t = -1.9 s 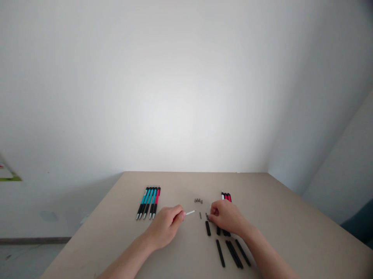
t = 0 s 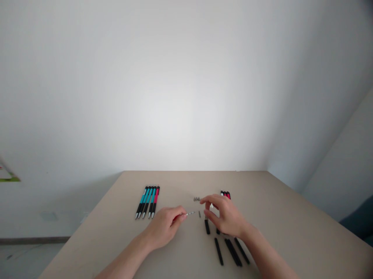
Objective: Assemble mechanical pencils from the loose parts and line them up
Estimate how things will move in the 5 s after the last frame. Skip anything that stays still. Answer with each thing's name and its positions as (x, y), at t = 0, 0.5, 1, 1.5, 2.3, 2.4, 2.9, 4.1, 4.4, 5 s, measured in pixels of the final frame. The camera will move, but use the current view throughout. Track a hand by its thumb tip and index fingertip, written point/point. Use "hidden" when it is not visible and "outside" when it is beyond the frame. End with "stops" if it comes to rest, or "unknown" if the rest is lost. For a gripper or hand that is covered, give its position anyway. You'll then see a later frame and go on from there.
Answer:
black rubber grip sleeve: (207, 227) (207, 225) (204, 208) (199, 227) (209, 225) stops
thin black pencil tube: (219, 251) (219, 251) (219, 251) (219, 251) (219, 251) (219, 251) (203, 224) (203, 201) (202, 204) (201, 205)
right hand: (207, 212)/(201, 206) (212, 233)/(205, 221) (210, 215)/(198, 203) (205, 238)/(198, 225) (227, 241)/(215, 245) (224, 247)/(214, 246) (209, 227)/(206, 227) (207, 202)/(205, 202) (207, 204)/(205, 205) (206, 206)/(204, 206)

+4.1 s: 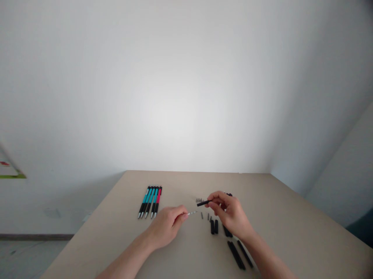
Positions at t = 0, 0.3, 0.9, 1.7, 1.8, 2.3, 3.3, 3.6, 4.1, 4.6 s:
thin black pencil tube: (206, 202) (206, 206) (205, 206) (192, 214) (192, 214) (194, 213) (192, 217) stops
right hand: (210, 203)/(208, 203) (210, 205)/(208, 206) (209, 207)/(207, 208) (196, 214)/(195, 217) (196, 214)/(195, 218) (195, 216)/(194, 217) (194, 216)/(196, 227) (195, 216)/(195, 224) (194, 220)/(193, 222) (194, 219)/(196, 230)

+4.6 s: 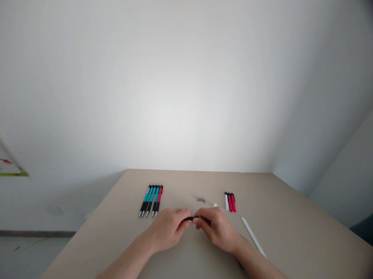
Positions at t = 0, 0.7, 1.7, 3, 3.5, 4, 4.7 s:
right hand: (195, 219)/(197, 230) (196, 217)/(200, 228) (195, 217)/(202, 230) (196, 220)/(198, 227) (196, 218)/(204, 232) (213, 196)/(209, 204) (223, 202)/(220, 205)

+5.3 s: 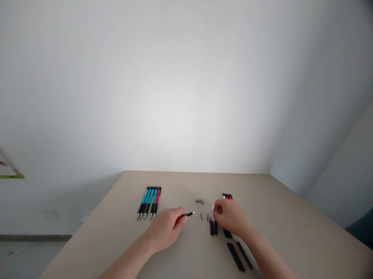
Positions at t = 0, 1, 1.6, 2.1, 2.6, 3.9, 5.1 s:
black rubber grip sleeve: (216, 228) (210, 217) (205, 216) (204, 216) (202, 217) (196, 212) (188, 219)
left hand: (185, 216)/(183, 226) (186, 218)/(183, 227) (188, 219)/(184, 229) (188, 219)/(184, 229) (188, 220)/(184, 229) (186, 217)/(182, 226) (187, 226)/(188, 224)
right hand: (219, 212)/(216, 215) (217, 221)/(210, 217) (211, 219)/(199, 208) (210, 220)/(198, 211) (209, 221)/(196, 213) (198, 212)/(200, 213) (195, 220)/(192, 220)

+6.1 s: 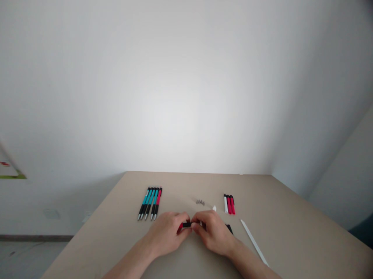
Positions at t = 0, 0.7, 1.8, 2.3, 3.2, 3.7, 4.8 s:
red pencil barrel with white inner tube: (181, 226) (179, 220) (179, 222) (179, 223) (179, 220) (180, 220) (178, 218)
black rubber grip sleeve: (187, 225) (187, 216) (188, 218) (188, 220) (187, 216) (187, 217) (185, 215)
left hand: (190, 229)/(189, 229) (189, 218)/(184, 228) (189, 221)/(184, 230) (189, 223)/(185, 231) (188, 219)/(183, 230) stops
right hand: (195, 224)/(194, 231) (218, 207)/(217, 209) (207, 211)/(204, 214) (209, 213)/(206, 215) (213, 207)/(209, 208) (205, 207)/(202, 210) (201, 204)/(198, 209)

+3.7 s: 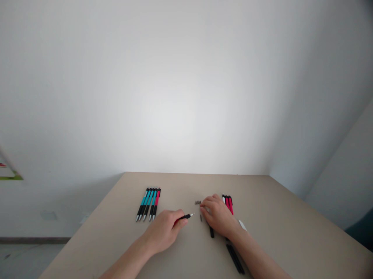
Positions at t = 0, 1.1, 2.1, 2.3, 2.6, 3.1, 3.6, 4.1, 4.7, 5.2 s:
silver cone tip: (202, 205) (197, 206) (192, 215) (192, 217) (192, 218) (193, 218) (194, 218) (193, 218) (194, 221) hidden
right hand: (203, 207)/(200, 211) (199, 204)/(196, 209) (193, 217)/(189, 217) (192, 217)/(189, 219) (193, 219)/(191, 222) (194, 219)/(193, 222) (195, 220)/(193, 221) (194, 219)/(193, 224) (194, 221)/(194, 227) (191, 218)/(195, 227)

